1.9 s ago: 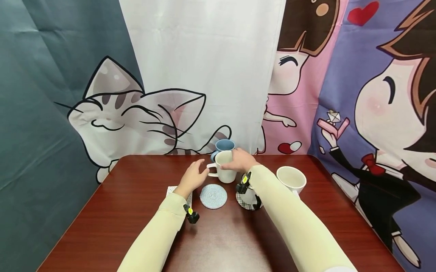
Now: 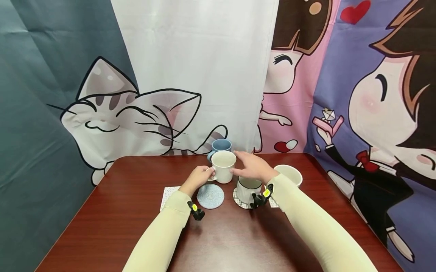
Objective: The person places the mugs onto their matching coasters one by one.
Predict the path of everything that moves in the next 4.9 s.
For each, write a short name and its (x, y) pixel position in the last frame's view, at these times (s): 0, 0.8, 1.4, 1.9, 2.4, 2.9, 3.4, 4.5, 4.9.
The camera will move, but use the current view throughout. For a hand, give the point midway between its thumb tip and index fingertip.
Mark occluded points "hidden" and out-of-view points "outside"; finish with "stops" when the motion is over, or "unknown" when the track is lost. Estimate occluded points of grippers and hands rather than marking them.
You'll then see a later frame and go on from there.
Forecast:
white mug: (223, 166) (223, 166) (222, 166) (207, 160) (190, 157) (180, 160) (175, 163) (172, 181) (172, 183)
left hand: (213, 173) (215, 173) (214, 172) (200, 167) (184, 167) (174, 170) (169, 173) (165, 192) (165, 195)
right hand: (232, 162) (232, 168) (231, 170) (225, 177) (201, 192) (185, 208) stops

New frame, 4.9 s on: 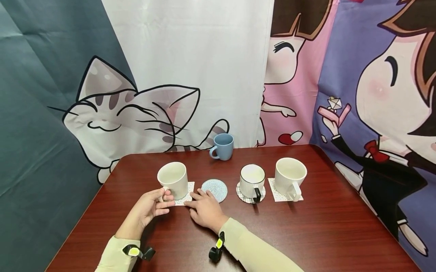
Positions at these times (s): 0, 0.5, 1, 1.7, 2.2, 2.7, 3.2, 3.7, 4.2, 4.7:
left hand: (167, 192) (168, 194) (173, 193) (151, 175) (155, 178) (156, 179) (157, 179) (156, 177) (165, 166) (193, 152)

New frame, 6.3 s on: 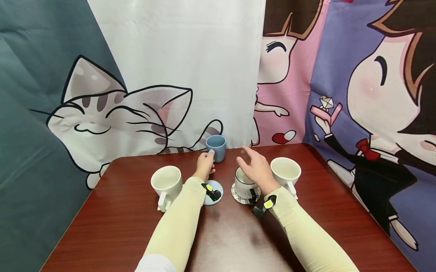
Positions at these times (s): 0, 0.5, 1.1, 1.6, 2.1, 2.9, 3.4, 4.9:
blue mug: (216, 148) (214, 148) (213, 146) (213, 141) (208, 143) (200, 157) (200, 165) (206, 179)
left hand: (212, 153) (218, 155) (217, 153) (216, 149) (210, 152) (200, 168) (199, 177) (206, 190)
right hand: (239, 152) (241, 152) (239, 157) (230, 165) (225, 173) (214, 193) (216, 201) (217, 203)

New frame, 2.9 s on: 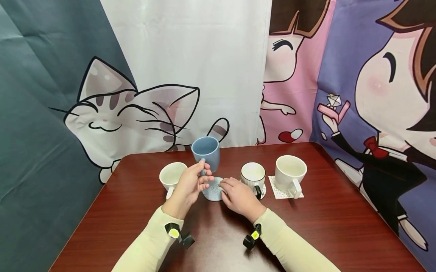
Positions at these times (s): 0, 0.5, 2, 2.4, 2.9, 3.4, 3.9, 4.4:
blue mug: (206, 154) (206, 162) (212, 175) stops
left hand: (206, 165) (205, 173) (212, 186) (214, 188) (218, 187) (208, 185) (197, 173) (197, 174)
right hand: (219, 189) (222, 198) (223, 199) (222, 199) (222, 199) (225, 190) (220, 181) (219, 182)

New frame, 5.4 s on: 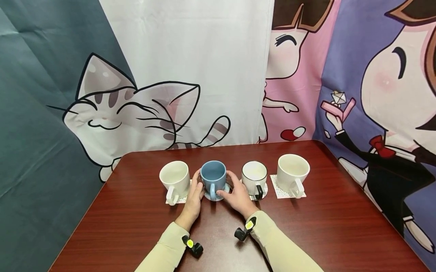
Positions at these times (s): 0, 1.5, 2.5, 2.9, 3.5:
left hand: (201, 176) (203, 175) (237, 172) (245, 179) (245, 180)
right hand: (220, 182) (224, 179) (258, 163) (263, 172) (262, 173)

